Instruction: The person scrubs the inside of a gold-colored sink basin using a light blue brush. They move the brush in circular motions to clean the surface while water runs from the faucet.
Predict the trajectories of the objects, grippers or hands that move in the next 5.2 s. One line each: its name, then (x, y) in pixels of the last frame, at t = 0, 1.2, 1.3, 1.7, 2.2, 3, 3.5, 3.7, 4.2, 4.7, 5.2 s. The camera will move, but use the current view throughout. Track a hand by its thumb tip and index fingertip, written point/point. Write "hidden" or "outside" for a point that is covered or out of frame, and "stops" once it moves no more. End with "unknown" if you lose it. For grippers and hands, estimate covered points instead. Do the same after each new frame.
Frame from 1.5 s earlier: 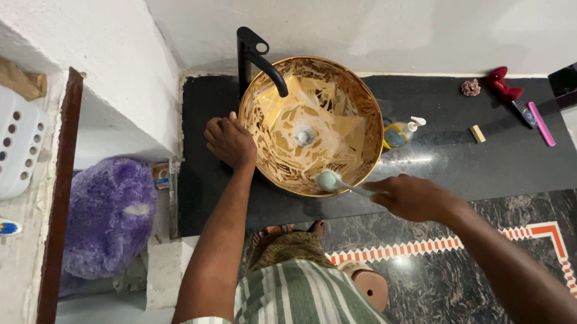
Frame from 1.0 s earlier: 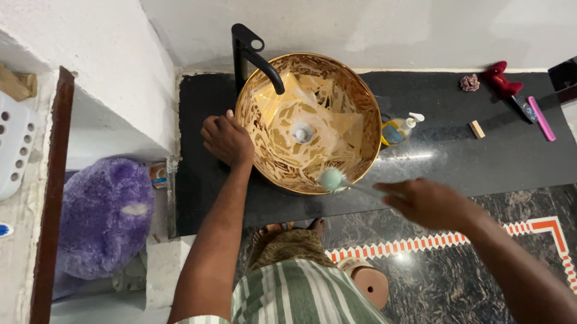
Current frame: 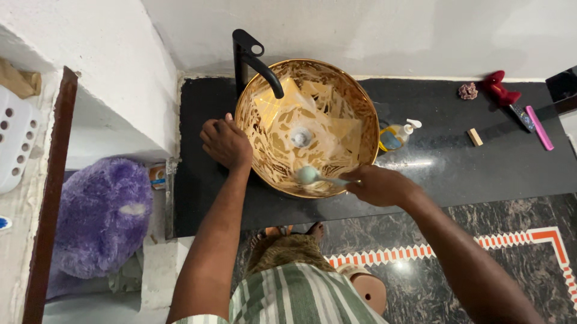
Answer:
light blue scrub brush: (330, 180) (333, 155) (330, 161) (333, 128) (339, 149) (374, 154) (353, 88) (372, 117) (396, 114) (354, 76) (376, 123)
right hand: (346, 187)/(340, 177) (347, 170)/(344, 161) (345, 177)/(342, 167) (341, 141)/(338, 131) (351, 157)/(346, 151) (394, 157)/(383, 152) (374, 103)/(363, 87) (387, 122)/(384, 117) (417, 126)/(410, 112) (373, 91)/(369, 77) (403, 134)/(390, 118)

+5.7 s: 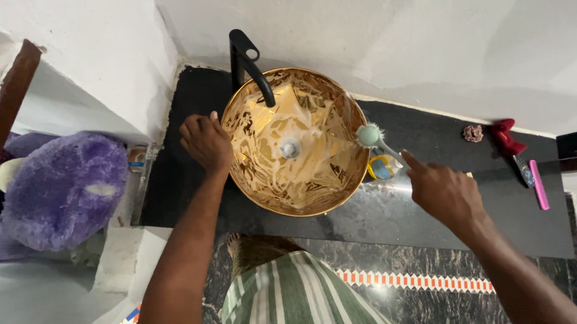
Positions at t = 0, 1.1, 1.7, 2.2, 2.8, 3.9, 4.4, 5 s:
light blue scrub brush: (388, 149) (375, 190) (353, 113) (324, 102) (338, 119) (300, 104) (266, 133) (302, 109)
left hand: (215, 113)/(210, 122) (218, 111)/(212, 120) (217, 114)/(210, 121) (214, 113)/(208, 121) (234, 131)/(217, 127) (235, 149)/(214, 143) (222, 150)/(204, 146) (223, 150)/(206, 147)
right hand: (413, 174)/(406, 155) (388, 226)/(382, 205) (360, 137)/(359, 119) (343, 130)/(341, 107) (347, 154)/(341, 126) (314, 135)/(308, 117) (280, 162)/(274, 140) (302, 142)/(306, 117)

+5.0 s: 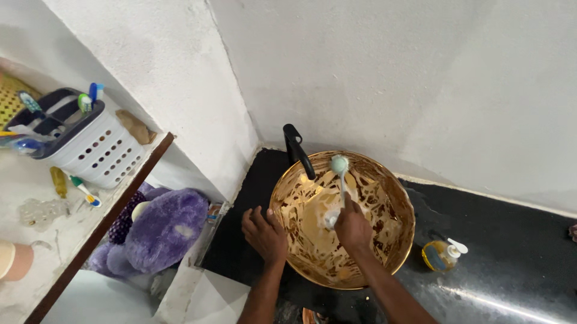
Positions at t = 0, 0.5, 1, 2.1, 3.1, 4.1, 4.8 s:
light blue scrub brush: (343, 184) (300, 223) (297, 204) (318, 266) (292, 226) (298, 220) (332, 261)
left hand: (269, 210)/(258, 206) (261, 211)/(255, 208) (250, 215)/(251, 217) (236, 244)/(260, 252) (236, 248)/(251, 251) (258, 203)/(259, 207) (265, 200)/(262, 206)
right hand: (342, 212)/(347, 191) (311, 243)/(310, 224) (302, 224)/(306, 209) (350, 287)/(341, 264) (320, 244)/(314, 228) (315, 238)/(311, 222) (353, 272)/(345, 261)

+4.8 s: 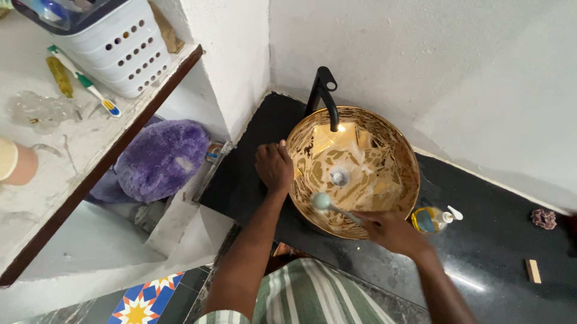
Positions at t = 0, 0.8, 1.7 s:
light blue scrub brush: (343, 212) (334, 207) (316, 180)
right hand: (363, 224)/(355, 213) (352, 226)/(350, 211) (334, 197)/(332, 188)

